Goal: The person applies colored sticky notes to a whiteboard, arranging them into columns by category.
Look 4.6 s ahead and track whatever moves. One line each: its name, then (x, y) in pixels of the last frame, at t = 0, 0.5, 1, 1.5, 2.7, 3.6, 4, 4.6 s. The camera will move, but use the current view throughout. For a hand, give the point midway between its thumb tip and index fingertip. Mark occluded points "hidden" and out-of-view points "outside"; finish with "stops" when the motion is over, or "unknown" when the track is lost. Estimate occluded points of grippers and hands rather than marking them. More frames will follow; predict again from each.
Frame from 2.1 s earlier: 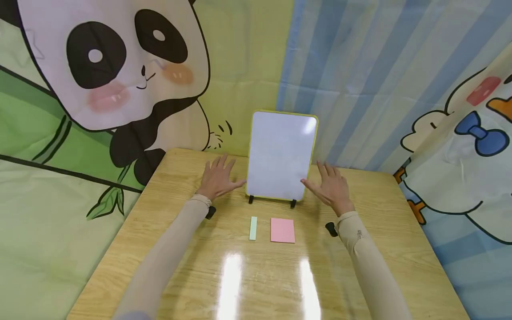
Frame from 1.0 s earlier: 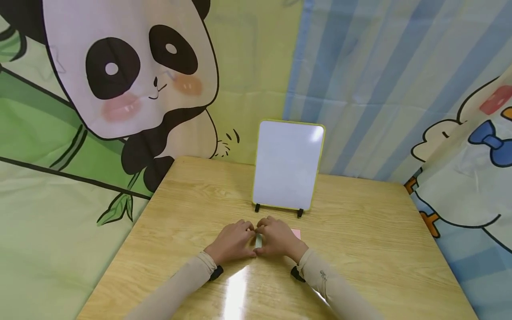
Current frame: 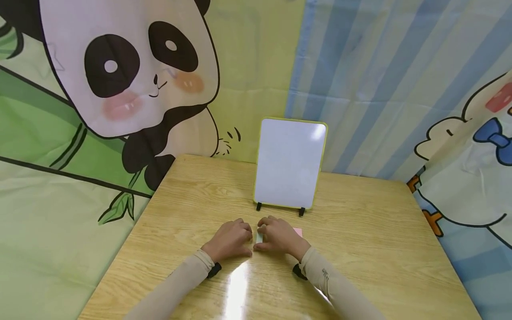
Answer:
light green sticky note strip: (259, 238) (259, 238) (260, 239) (259, 238) hidden (261, 227) (262, 222) (264, 203)
left hand: (249, 250) (248, 251) (248, 252) (248, 251) (252, 255) (259, 258) stops
right hand: (254, 242) (255, 242) (255, 242) (256, 239) (257, 232) (261, 223) (262, 215) (264, 204)

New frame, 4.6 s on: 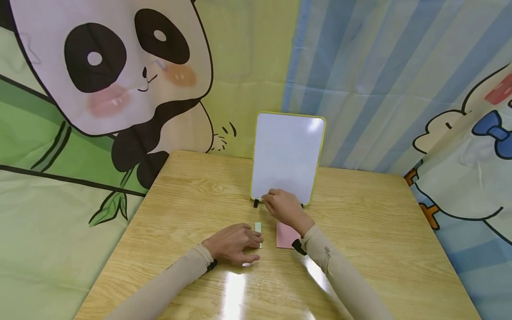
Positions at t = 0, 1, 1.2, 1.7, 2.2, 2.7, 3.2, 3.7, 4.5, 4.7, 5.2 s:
light green sticky note strip: (262, 202) (269, 148) (269, 147) (272, 143) (272, 142) (271, 143) (272, 146) (272, 147) (273, 145) (272, 146) (272, 141)
left hand: (256, 255) (262, 157) (265, 155) (268, 151) (268, 152) (268, 156) (270, 158) (269, 158) (270, 159) (270, 161) (274, 163)
right hand: (261, 201) (271, 146) (272, 144) (273, 139) (272, 139) (272, 143) (272, 148) (272, 148) (273, 154) (274, 153) (269, 148)

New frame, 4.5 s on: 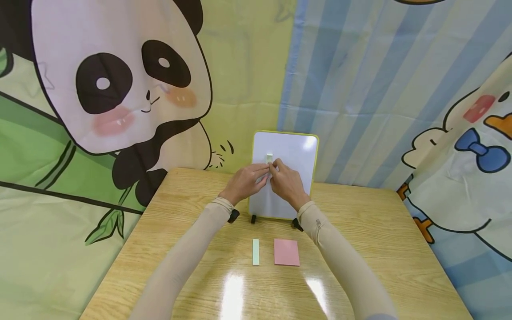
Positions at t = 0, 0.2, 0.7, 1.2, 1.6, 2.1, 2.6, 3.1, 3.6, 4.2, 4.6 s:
left hand: (267, 173) (267, 175) (270, 177) (271, 170) (269, 169) (268, 165) (268, 165) (269, 165) (266, 163) (268, 163) (263, 165)
right hand: (269, 168) (270, 167) (266, 163) (269, 159) (274, 159) (267, 163) (269, 161) (268, 161) (274, 160) stops

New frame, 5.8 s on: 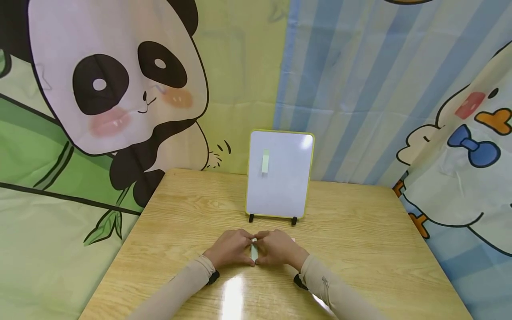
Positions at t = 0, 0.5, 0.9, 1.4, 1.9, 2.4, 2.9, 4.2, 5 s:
light green sticky note strip: (254, 252) (254, 250) (254, 250) (254, 250) (253, 247) (255, 248) (254, 243) (256, 237) (258, 215)
left hand: (252, 257) (249, 258) (249, 258) (249, 257) (250, 255) (250, 269) (251, 265) (250, 267) (248, 267)
right hand: (252, 255) (251, 255) (252, 254) (251, 258) (252, 253) (253, 255) (254, 249) (258, 233) (257, 214)

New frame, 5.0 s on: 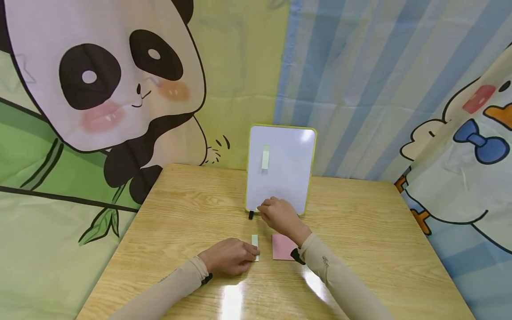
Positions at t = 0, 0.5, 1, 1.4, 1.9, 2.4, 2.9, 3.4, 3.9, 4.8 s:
light green sticky note strip: (258, 213) (261, 189) (264, 181) (263, 182) (263, 181) (263, 181) (264, 183) stops
left hand: (247, 266) (252, 242) (251, 238) (250, 239) (249, 239) (252, 221) (264, 195) (265, 194) (263, 193) (261, 191)
right hand: (257, 212) (260, 191) (261, 181) (260, 183) (261, 187) (259, 193) (259, 186) stops

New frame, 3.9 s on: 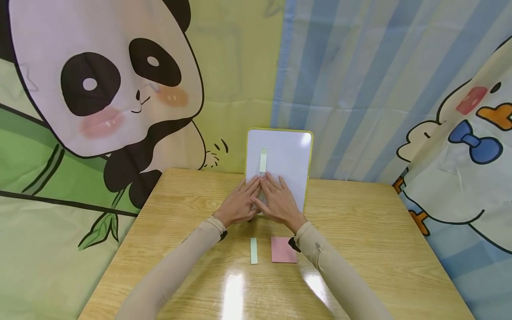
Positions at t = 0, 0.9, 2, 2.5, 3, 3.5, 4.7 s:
left hand: (261, 195) (259, 194) (260, 192) (257, 192) (260, 192) (255, 190) (272, 256)

